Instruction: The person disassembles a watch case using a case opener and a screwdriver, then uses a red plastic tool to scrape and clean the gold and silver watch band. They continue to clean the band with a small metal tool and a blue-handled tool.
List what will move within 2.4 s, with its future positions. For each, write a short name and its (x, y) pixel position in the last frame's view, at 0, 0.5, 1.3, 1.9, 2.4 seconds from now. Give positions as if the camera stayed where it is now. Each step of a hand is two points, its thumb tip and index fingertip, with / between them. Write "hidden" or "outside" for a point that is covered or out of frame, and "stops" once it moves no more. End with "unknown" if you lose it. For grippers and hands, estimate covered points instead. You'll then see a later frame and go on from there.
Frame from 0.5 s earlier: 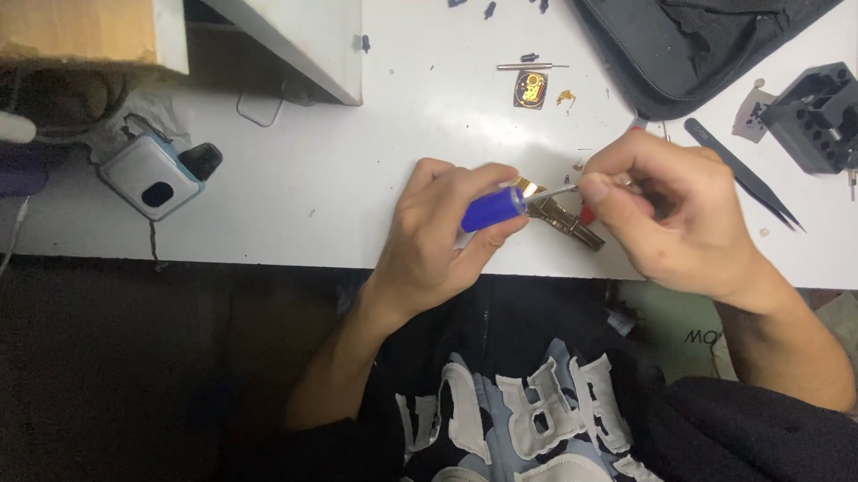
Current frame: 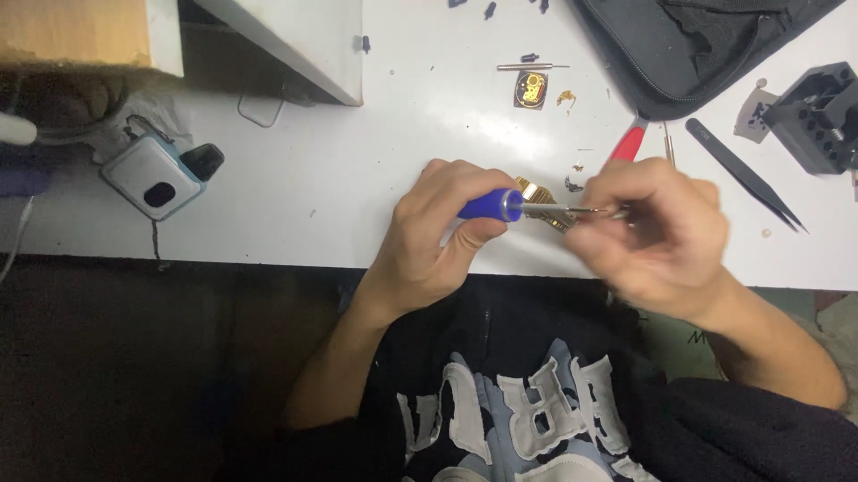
blue tool handle: (489, 205) (500, 224) (516, 231) (520, 227) (521, 223)
thin metal tool shaft: (574, 210) (576, 230) (595, 254) (602, 253) (604, 227)
left hand: (505, 226)/(514, 191) (521, 247)/(521, 206) (526, 237)/(528, 215) (523, 236)/(528, 218) (528, 242)/(530, 211)
right hand: (572, 224)/(592, 204) (532, 207)/(556, 236) (550, 225)/(588, 264) (559, 218)/(581, 260) (566, 203)/(586, 251)

